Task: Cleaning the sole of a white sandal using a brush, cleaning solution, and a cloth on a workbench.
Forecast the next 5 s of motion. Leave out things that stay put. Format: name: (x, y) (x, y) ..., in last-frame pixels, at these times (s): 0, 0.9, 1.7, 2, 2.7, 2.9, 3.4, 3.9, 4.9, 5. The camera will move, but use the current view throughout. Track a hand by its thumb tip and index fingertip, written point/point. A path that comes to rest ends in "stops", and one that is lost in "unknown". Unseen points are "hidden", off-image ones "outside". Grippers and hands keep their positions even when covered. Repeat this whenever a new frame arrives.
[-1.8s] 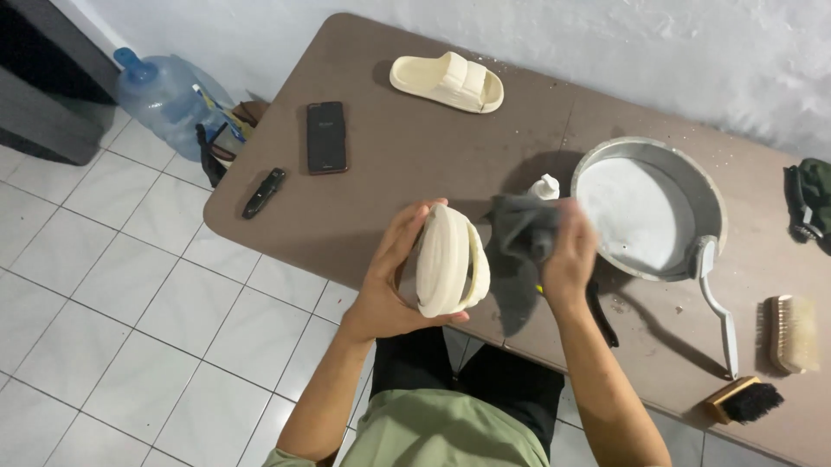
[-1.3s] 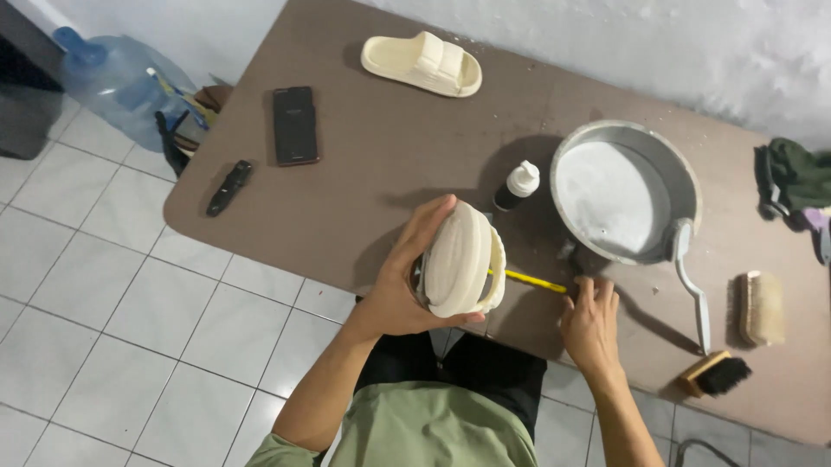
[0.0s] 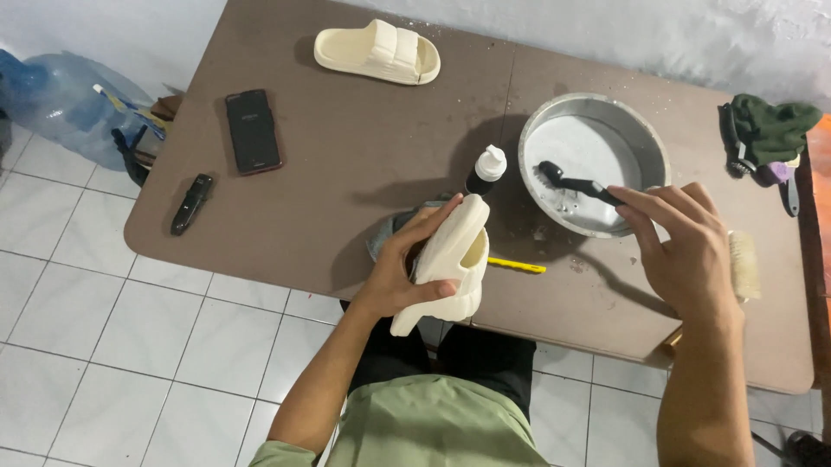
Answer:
cream-white slide sandal: (449, 265) (477, 291) (477, 293) (478, 295) (477, 293) (478, 293) (468, 287) (450, 277) (404, 310) (407, 315)
gray cloth: (395, 233) (395, 233) (395, 233) (395, 233) (395, 233) (395, 233) (395, 233) (395, 233) (430, 200) (397, 208)
black long-handled brush: (591, 189) (547, 245) (538, 274) (534, 269) (562, 258) (587, 247) (611, 237) (537, 262) (532, 252) (532, 252)
left hand: (456, 287)/(458, 200) (487, 326)/(496, 233) (492, 328)/(485, 228) (496, 335)/(489, 232) (491, 323)/(485, 224) (492, 328)/(485, 227) (484, 317)/(472, 229) (458, 331)/(446, 222) (366, 232)/(424, 234) (381, 242)/(432, 250)
right hand: (625, 205)/(613, 194) (548, 233)/(542, 230) (518, 265)/(513, 268) (507, 262)/(505, 271) (546, 247)/(541, 248) (584, 239)/(571, 240) (635, 235)/(633, 235) (525, 303)/(520, 266) (425, 265)/(398, 221) (457, 262)/(407, 242)

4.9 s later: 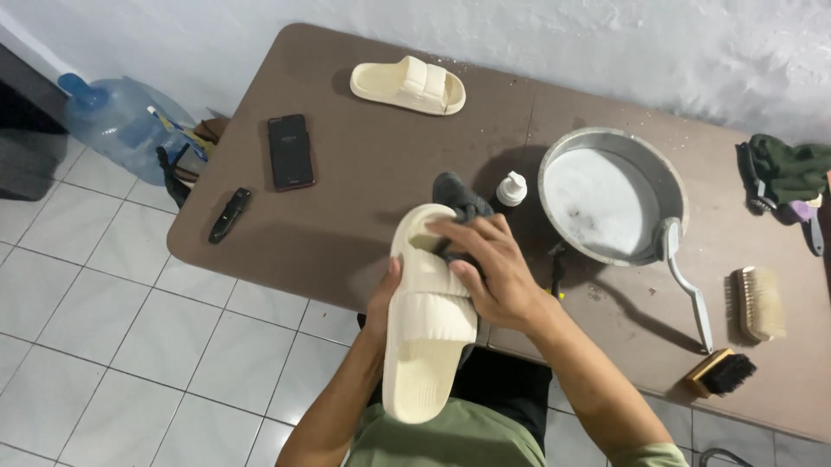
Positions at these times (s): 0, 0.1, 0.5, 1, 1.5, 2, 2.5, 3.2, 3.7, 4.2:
cream-white slide sandal: (428, 313) (431, 318) (449, 308) (418, 275) (492, 298) (495, 261) (469, 281) (440, 244) (428, 241) (421, 242)
gray cloth: (461, 208) (430, 213) (512, 244) (458, 214) stops
black long-handled brush: (557, 270) (557, 270) (557, 270) (557, 270) hidden hidden hidden (608, 223) (613, 216) (518, 279)
left hand: (397, 237)/(450, 243) (410, 247)/(457, 258) (444, 285)/(452, 265) (447, 329)/(367, 218) (500, 322)/(447, 289) (501, 305)/(482, 267) (452, 261)/(482, 263) (432, 217)/(448, 226) (439, 237)/(434, 214) (473, 248)/(429, 217)
right hand: (455, 266)/(430, 225) (485, 264)/(437, 246) (589, 208)/(525, 194) (473, 209)/(463, 206) (551, 240)/(499, 227) (536, 316)/(508, 208) (555, 250)/(536, 232) (616, 237)/(617, 230) (623, 231)/(626, 222) (531, 288)/(521, 283)

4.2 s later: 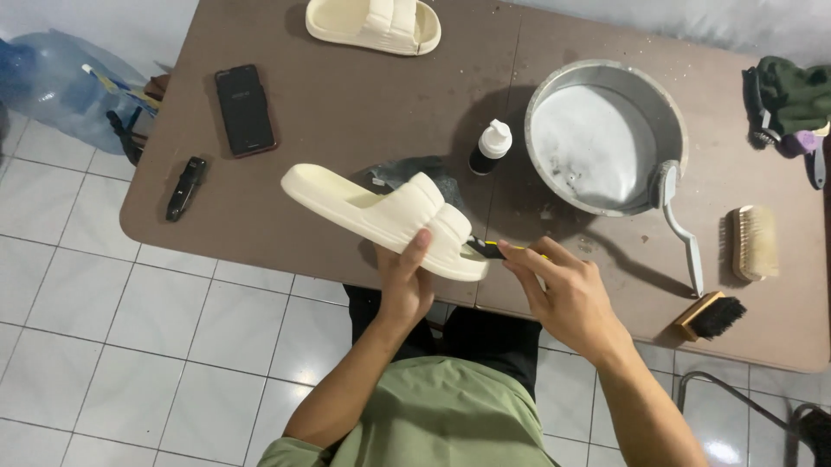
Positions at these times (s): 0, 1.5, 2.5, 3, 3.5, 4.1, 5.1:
cream-white slide sandal: (390, 221) (361, 214) (408, 226) (375, 225) (389, 230) (389, 225) (371, 232)
black long-handled brush: (500, 252) (543, 233) (502, 252) (510, 252) (505, 262) (502, 249) (502, 211)
left hand: (446, 225)/(398, 189) (375, 212)/(369, 191) (422, 215)/(398, 206) (389, 213)/(379, 203) (420, 221)/(393, 210) (416, 222)/(384, 207) (353, 227)/(381, 200)
right hand: (514, 261)/(502, 256) (543, 249)/(538, 238) (504, 264)/(495, 253) (515, 262)/(502, 256) (497, 266)/(485, 260) (501, 260)/(496, 252) (457, 230)/(471, 216)

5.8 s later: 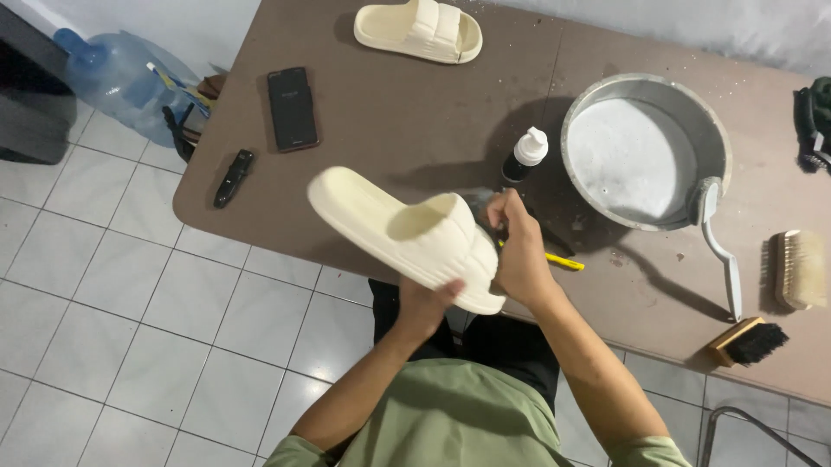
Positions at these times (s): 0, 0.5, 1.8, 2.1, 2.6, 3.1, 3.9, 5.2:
cream-white slide sandal: (410, 239) (425, 234) (411, 230) (411, 233) (424, 240) (427, 232) (410, 226) (356, 236)
black long-handled brush: (552, 236) (552, 236) (552, 236) (552, 236) (538, 223) (511, 256) (523, 257) (539, 240)
left hand: (473, 283)/(439, 237) (434, 234)/(436, 204) (417, 225)/(431, 210) (413, 220)/(425, 215) (410, 216)/(436, 222) (421, 205)/(435, 213) (420, 207)/(416, 198) (387, 239)/(373, 207)
right hand: (470, 241)/(499, 226) (469, 245)/(489, 221) (472, 240)/(466, 234) (465, 239)/(460, 231) (545, 234)/(551, 224) (525, 265)/(520, 249) (541, 271)/(535, 255) (557, 261)/(551, 242)

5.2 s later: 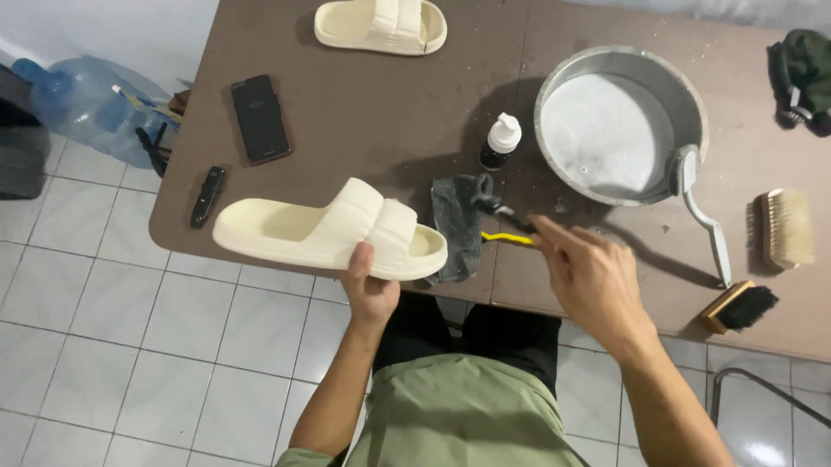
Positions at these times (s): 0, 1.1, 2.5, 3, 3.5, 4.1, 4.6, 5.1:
cream-white slide sandal: (335, 233) (372, 221) (370, 220) (372, 222) (362, 218) (376, 210) (406, 208) (383, 201)
gray cloth: (457, 226) (457, 226) (457, 226) (474, 203) (447, 221) (457, 224) (488, 241) (465, 267)
black long-handled brush: (519, 222) (501, 237) (527, 205) stops
left hand: (366, 234)/(351, 202) (388, 242)/(395, 188) (348, 221)/(376, 195) (420, 234)/(418, 203) (389, 224)/(365, 189) (415, 222)/(407, 189) (426, 220)/(405, 182) (351, 193)/(399, 167)
right hand: (539, 241)/(532, 223) (526, 253)/(514, 234) (478, 218)/(485, 218) (432, 317)/(456, 262) (430, 288)/(438, 266) (428, 322)/(448, 280) (452, 287)/(466, 266) (456, 262)/(451, 233)

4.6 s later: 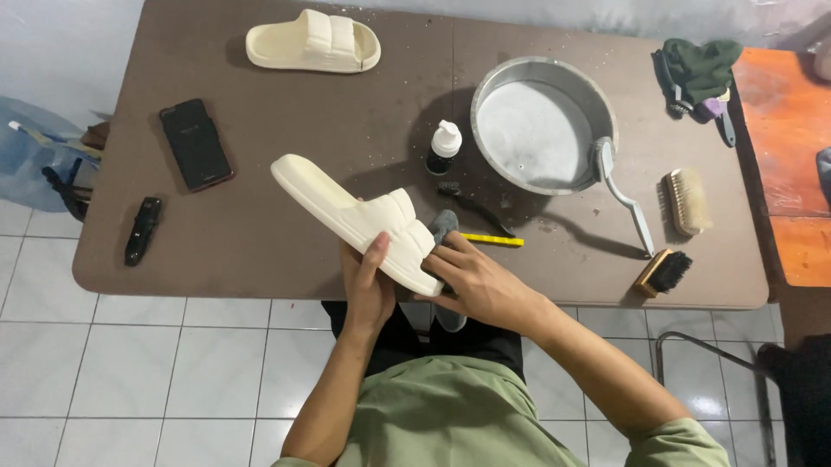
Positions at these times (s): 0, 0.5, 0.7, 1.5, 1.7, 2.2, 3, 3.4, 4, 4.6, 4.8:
cream-white slide sandal: (364, 224) (341, 220) (356, 219) (386, 218) (382, 226) (364, 217) (389, 197) (410, 191) (388, 197) (391, 201) (394, 203)
gray cloth: (445, 246) (426, 276) (438, 283) stops
black long-handled brush: (476, 209) (476, 209) (476, 209) (481, 205) (477, 206) (480, 201) (529, 192) (559, 168) (565, 162) (562, 164) (556, 173)
left hand: (385, 234)/(359, 200) (309, 215)/(352, 186) (321, 208)/(361, 185) (325, 205)/(408, 185) (317, 221)/(430, 182) (303, 215)/(415, 173) (332, 196)/(410, 162) (360, 194)/(416, 164) (339, 189)/(382, 166) (336, 188)/(384, 175) (341, 187)/(388, 177)
right hand: (418, 296)/(428, 273) (418, 271)/(409, 244) (473, 260)/(465, 237) (488, 219)/(493, 207) (488, 221)/(494, 211) (498, 218)/(499, 207) (534, 213)/(544, 202) (561, 179)/(566, 175) (569, 171)/(573, 168) (568, 176)/(571, 172) (562, 180)/(563, 178)

